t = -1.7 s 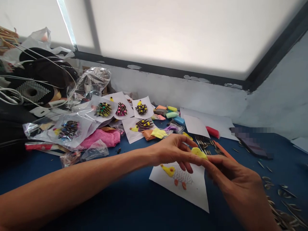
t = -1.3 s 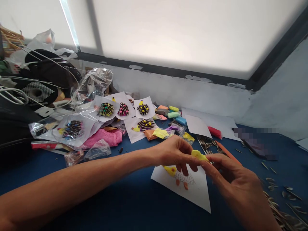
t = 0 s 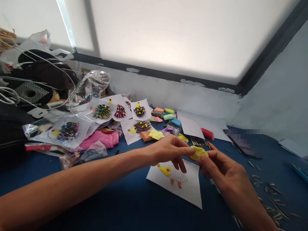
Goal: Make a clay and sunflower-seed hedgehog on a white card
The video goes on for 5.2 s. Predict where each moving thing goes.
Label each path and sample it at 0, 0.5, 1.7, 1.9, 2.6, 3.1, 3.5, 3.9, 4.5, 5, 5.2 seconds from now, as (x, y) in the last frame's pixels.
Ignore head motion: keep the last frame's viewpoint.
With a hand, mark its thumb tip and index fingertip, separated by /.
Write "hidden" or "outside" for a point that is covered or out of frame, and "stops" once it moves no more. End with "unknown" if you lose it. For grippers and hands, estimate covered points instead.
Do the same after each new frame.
flattened lump of yellow clay: (198, 154) (193, 161) (192, 156) (189, 159) (189, 158) (190, 163) (196, 158) (198, 162) (194, 163) (190, 165) (188, 166)
left hand: (202, 150)/(198, 162) (202, 159)/(197, 162) (199, 160)/(196, 155) (198, 156)/(194, 159) (200, 157)/(193, 160) (199, 163)/(196, 162) (201, 160)/(197, 154) (197, 162)/(201, 161) (197, 158)/(196, 160) (193, 166)/(188, 166) (188, 169)/(188, 162)
right hand: (200, 156)/(198, 161) (192, 162)/(196, 177) (191, 162)/(192, 172) (191, 161)/(192, 172) (191, 160)/(193, 171) (195, 160)/(193, 160) (197, 154)/(196, 154) (198, 155)/(199, 158) (196, 157)/(197, 162) (192, 158)/(193, 167) (191, 159)/(189, 163)

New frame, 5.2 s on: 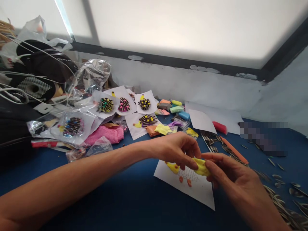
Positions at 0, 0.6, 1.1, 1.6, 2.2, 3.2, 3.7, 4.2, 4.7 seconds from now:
flattened lump of yellow clay: (201, 167) (199, 168) (207, 165) (227, 179) (224, 182) (228, 181) (227, 179) (226, 180) (235, 176)
small clear bag of pale yellow clay: (164, 129) (164, 129) (169, 132) (184, 136) (197, 149) (216, 151) (222, 162) (202, 149) (199, 144)
left hand: (201, 171)/(200, 163) (201, 174)/(197, 167) (167, 132)/(169, 129) (193, 140)/(192, 135) (202, 149)/(202, 140) (214, 161)/(205, 168) (226, 169)/(209, 172) (212, 156)/(200, 151) (206, 148)/(199, 145)
right hand: (205, 160)/(202, 163) (201, 164)/(204, 170) (208, 156)/(206, 157) (208, 156)/(214, 175) (206, 163)/(208, 172) (211, 161)/(216, 170) (211, 162)/(210, 161) (212, 159)/(213, 168) (220, 155)/(220, 150)

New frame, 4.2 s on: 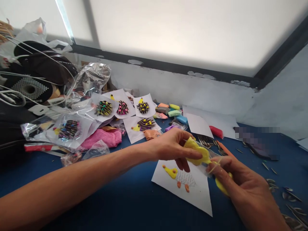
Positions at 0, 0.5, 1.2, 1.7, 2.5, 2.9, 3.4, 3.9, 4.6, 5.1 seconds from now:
flattened lump of yellow clay: (223, 185) (231, 180) (226, 183) (224, 180) (226, 181) (225, 183) (227, 186) (225, 186) (225, 185) (239, 190)
small clear bag of pale yellow clay: (199, 154) (196, 149) (193, 147) (194, 152) (196, 160) (196, 162) (198, 166) (197, 168) (196, 162) (188, 146)
small pinch of yellow clay: hidden hidden hidden hidden hidden hidden hidden hidden (209, 173) (220, 159)
left hand: (209, 161)/(197, 155) (203, 153)/(196, 150) (198, 149)/(194, 147) (201, 156)/(196, 151) (202, 160)/(205, 166) (210, 162)/(202, 166) (205, 158)/(206, 170) (205, 157)/(208, 154) (207, 169)/(205, 159) (200, 156)/(197, 147)
right hand: (209, 164)/(210, 172) (217, 159)/(216, 154) (210, 162)/(206, 161) (208, 165)/(205, 161) (207, 167)/(205, 157) (205, 172)/(201, 159) (205, 171)/(205, 166) (204, 173)/(201, 168) (205, 171)/(203, 172) (218, 163)/(212, 159)

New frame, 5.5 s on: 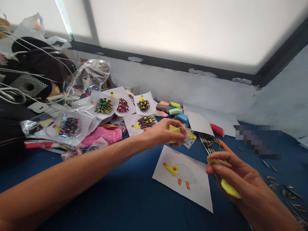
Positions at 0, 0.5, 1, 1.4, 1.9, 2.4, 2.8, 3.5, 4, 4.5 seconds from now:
flattened lump of yellow clay: (231, 189) (228, 189) (227, 193) (218, 167) (206, 169) (211, 168) (209, 162) (207, 163) (205, 165) (206, 166)
small clear bag of pale yellow clay: (177, 133) (173, 133) (169, 130) (165, 128) (161, 126) stops
small pinch of yellow clay: (214, 161) (215, 162) (211, 163) (181, 141) (194, 155) hidden hidden hidden hidden hidden
left hand: (188, 138)/(186, 135) (175, 128)/(181, 115) (212, 161)/(205, 163) (182, 139)/(177, 142) (200, 152)/(196, 156) (216, 157)/(217, 172) (211, 165)/(213, 158) (209, 165)/(206, 163) (211, 171)/(201, 167) (211, 172)/(204, 169)
right hand: (210, 161)/(208, 162) (208, 161)/(206, 163) (206, 170)/(198, 153) (216, 157)/(208, 149) (204, 171)/(201, 155) (208, 168)/(211, 155) (209, 161)/(203, 159) (212, 159)/(212, 173) (213, 161)/(205, 163) (214, 162)/(209, 163)

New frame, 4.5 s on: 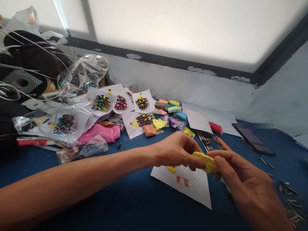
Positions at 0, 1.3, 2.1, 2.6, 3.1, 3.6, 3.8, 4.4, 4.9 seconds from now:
flattened lump of yellow clay: (205, 162) (207, 156) (205, 160) (206, 158) (197, 164) (188, 169) (187, 168) (184, 167) (184, 169)
left hand: (211, 169)/(203, 166) (212, 163)/(204, 164) (221, 161)/(202, 161) (208, 166)/(196, 164) (183, 158)/(188, 149) (164, 148)/(175, 153) (163, 149)/(175, 154) (164, 151)/(176, 155) (170, 148)/(178, 155)
right hand: (213, 158)/(208, 159) (208, 158)/(202, 156) (203, 162)/(200, 167) (206, 158)/(207, 165) (201, 160)/(199, 163) (189, 160)/(190, 164) (190, 161)/(191, 163) (187, 162)/(186, 165) (188, 165)/(185, 162)

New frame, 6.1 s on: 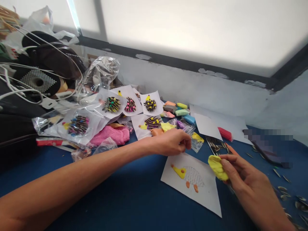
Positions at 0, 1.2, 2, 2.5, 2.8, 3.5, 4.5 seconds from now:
flattened lump of yellow clay: (218, 167) (185, 133) (174, 128) (172, 130) (173, 128) (175, 132) (177, 135)
small clear bag of purple clay: (182, 125) (182, 125) (182, 125) (182, 125) (182, 125) (182, 125) (192, 121)
left hand: (181, 147)/(188, 151) (183, 138)/(193, 120) (160, 136)/(162, 132) (161, 133)/(162, 133) (164, 133)/(167, 132) (169, 132)/(170, 133) (193, 131)/(192, 107)
right hand: (218, 158)/(216, 160) (187, 129)/(186, 131) (177, 126)/(179, 120) (172, 142)/(171, 133) (171, 139)/(171, 131) (189, 138)/(183, 139) (199, 119)/(194, 122)

